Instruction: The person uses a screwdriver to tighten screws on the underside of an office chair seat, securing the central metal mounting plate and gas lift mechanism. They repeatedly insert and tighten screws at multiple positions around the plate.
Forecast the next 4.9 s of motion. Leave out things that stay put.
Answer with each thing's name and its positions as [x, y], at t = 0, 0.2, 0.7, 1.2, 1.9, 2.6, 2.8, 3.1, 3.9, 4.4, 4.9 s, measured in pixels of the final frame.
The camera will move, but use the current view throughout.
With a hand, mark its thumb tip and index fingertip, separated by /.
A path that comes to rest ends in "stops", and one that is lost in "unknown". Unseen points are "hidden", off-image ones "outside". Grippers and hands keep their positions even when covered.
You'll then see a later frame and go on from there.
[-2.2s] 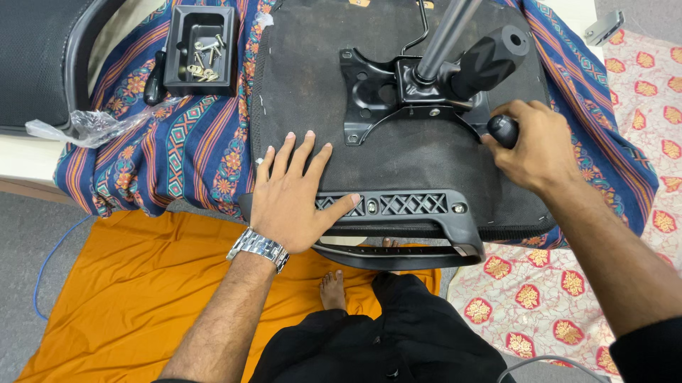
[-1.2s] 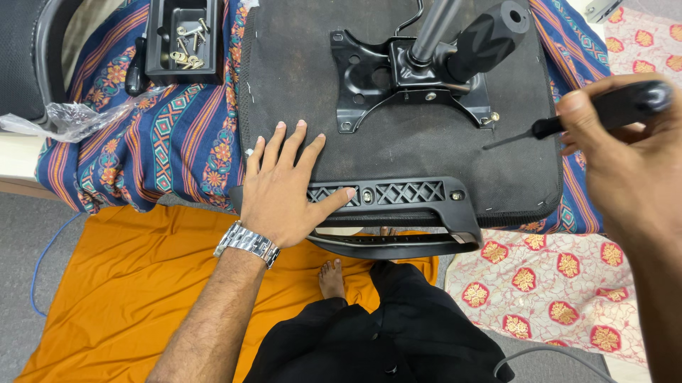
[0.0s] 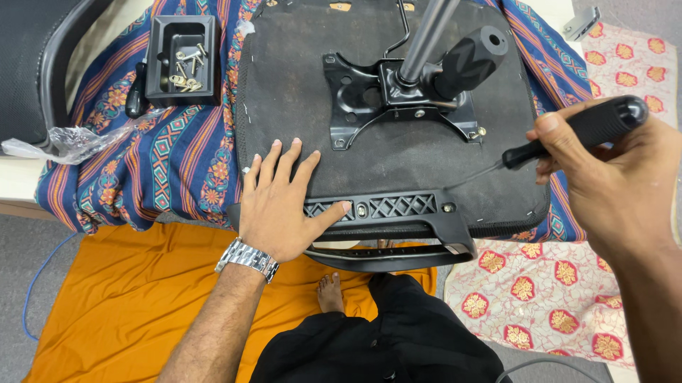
black-handled screwdriver: [546, 147] [545, 168] [584, 126] [578, 85] [566, 79] [557, 72] [544, 85] [525, 72] [536, 79] [544, 84] [560, 85]
left hand: [348, 207]/[314, 152] [349, 209]/[316, 156] [339, 203]/[315, 158] [337, 203]/[315, 157] [338, 203]/[314, 156] [337, 205]/[313, 158] [335, 206]/[311, 161] [338, 203]/[311, 157] outside [423, 116]/[407, 125] outside
right hand: [546, 119]/[550, 134] [541, 137]/[544, 154] [572, 116]/[606, 118] [576, 72]/[623, 69] [552, 86]/[560, 66] [547, 86]/[563, 68] [538, 70]/[568, 85] [526, 91]/[530, 65] [490, 87]/[496, 55] [539, 85]/[555, 64] [566, 61]/[577, 73]

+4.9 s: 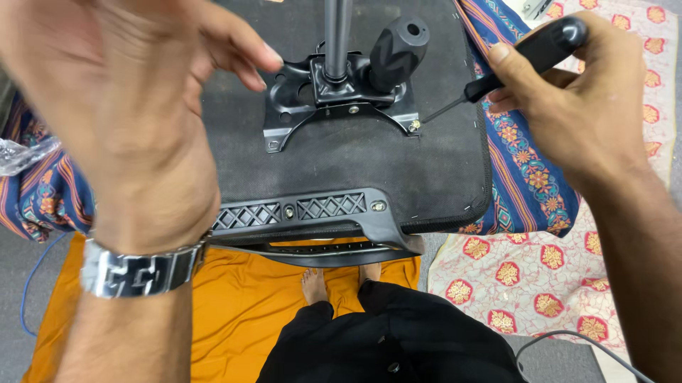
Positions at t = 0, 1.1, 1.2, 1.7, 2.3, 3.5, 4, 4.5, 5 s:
brass-coloured screw: [416, 126] [428, 126] [427, 125] [424, 126] [423, 125] [427, 123] [431, 124] [430, 123] [440, 127]
left hand: [191, 9]/[214, 3] [356, 185]/[340, 142] [354, 186]/[340, 144] [355, 184]/[341, 143] [352, 184]/[338, 143] [357, 141]/[327, 107] outside outside outside
right hand: [500, 52]/[517, 64] [499, 40]/[515, 53] [500, 37]/[519, 52] [492, 37]/[518, 55] [481, 36]/[516, 51] [492, 36]/[528, 54] [488, 40]/[524, 54] [490, 31]/[527, 50] [495, 28]/[533, 45]

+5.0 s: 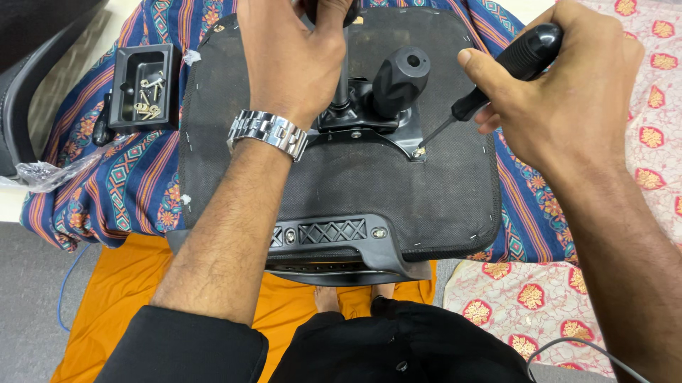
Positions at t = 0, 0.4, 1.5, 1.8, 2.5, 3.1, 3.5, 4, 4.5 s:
black-handled screwdriver: [488, 91] [491, 95] [491, 100] [487, 104] [471, 100] [481, 87] [482, 106] [468, 87] [456, 70]
left hand: outside outside [422, 171]/[419, 147] [419, 165]/[416, 149] [419, 176]/[407, 154] [424, 167]/[410, 144] [467, 139]/[450, 136] [468, 134]/[443, 107] [504, 25]/outside
right hand: [471, 52]/[513, 67] [469, 60]/[517, 71] [469, 66]/[515, 71] [465, 72]/[512, 77] [452, 118]/[456, 101] [488, 71]/[485, 43] [497, 52]/[503, 42] [468, 60]/[463, 47] [490, 59]/[474, 29]

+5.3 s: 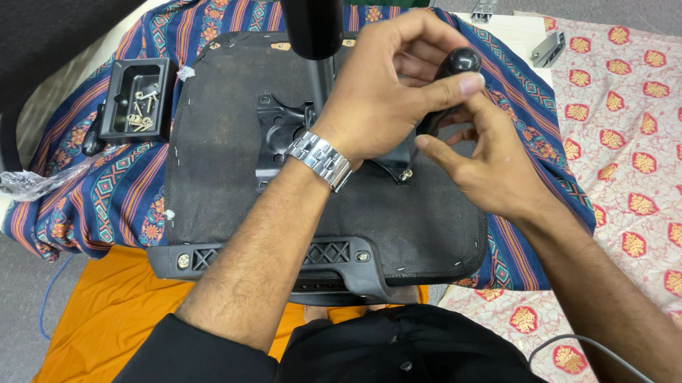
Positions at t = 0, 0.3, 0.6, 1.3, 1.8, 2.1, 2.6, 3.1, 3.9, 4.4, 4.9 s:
black-handled screwdriver: [440, 106] [450, 99] [458, 108] [446, 108] [454, 108] [455, 106] [476, 104] [511, 116] [517, 124] [501, 116] [491, 109]
left hand: [478, 84]/[467, 49] [476, 89]/[469, 37] [478, 90]/[478, 43] [487, 118]/[449, 76] [500, 121]/[469, 76] [467, 117]/[466, 65] [438, 153]/[433, 110] [417, 180]/[411, 172] [418, 175]/[408, 174] [416, 176]/[410, 166] [421, 176]/[395, 177]
right hand: [421, 142]/[429, 112] [429, 132]/[441, 118] [437, 139]/[442, 123] [427, 140]/[442, 109] [425, 143]/[436, 121] [436, 139]/[434, 101] [447, 134]/[456, 104] [485, 135]/[496, 107] [493, 139]/[503, 120] [474, 132]/[483, 114] [462, 128]/[474, 104]

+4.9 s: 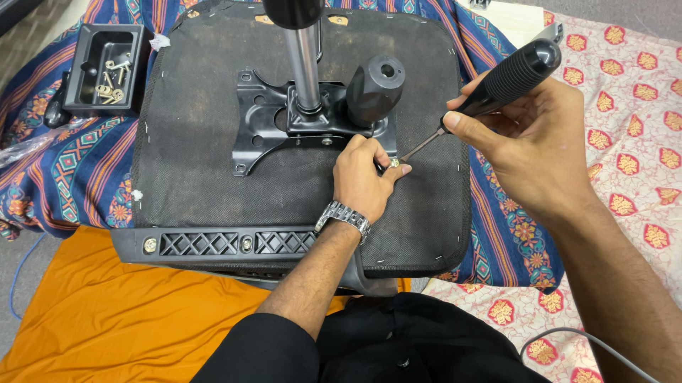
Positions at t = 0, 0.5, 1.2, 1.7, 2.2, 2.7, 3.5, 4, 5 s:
black-handled screwdriver: [482, 101] [483, 99] [496, 112] [428, 130] [418, 140] [429, 154] [434, 166] [438, 164] [410, 145]
left hand: [407, 168]/[381, 168] [396, 168]/[391, 167] [409, 161]/[393, 162] [393, 147]/[390, 155] [372, 159]/[374, 157] [319, 175]/[319, 172] stops
right hand: [451, 119]/[465, 94] [450, 118]/[462, 97] [470, 115]/[474, 110] [401, 157]/[403, 150] [405, 161]/[413, 149] [406, 169]/[402, 151] [403, 175]/[391, 153] [392, 176]/[396, 156] [380, 154]/[406, 154]

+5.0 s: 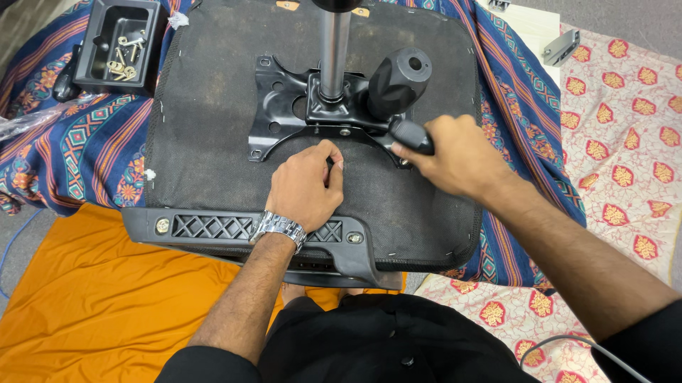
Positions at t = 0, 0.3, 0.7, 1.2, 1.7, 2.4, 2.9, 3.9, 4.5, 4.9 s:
black-handled screwdriver: [428, 145] [471, 98] [509, 86] [486, 102] [481, 103] [465, 101] [465, 107] [472, 101] [477, 118] [473, 116]
right hand: [399, 152]/[423, 153] [449, 96]/[448, 116] [495, 83]/[484, 86] [466, 118]/[455, 119] [456, 130]/[462, 106] [424, 129]/[434, 123] [428, 134]/[446, 112] [451, 134]/[449, 115] [439, 132]/[439, 117] [440, 139]/[461, 144]

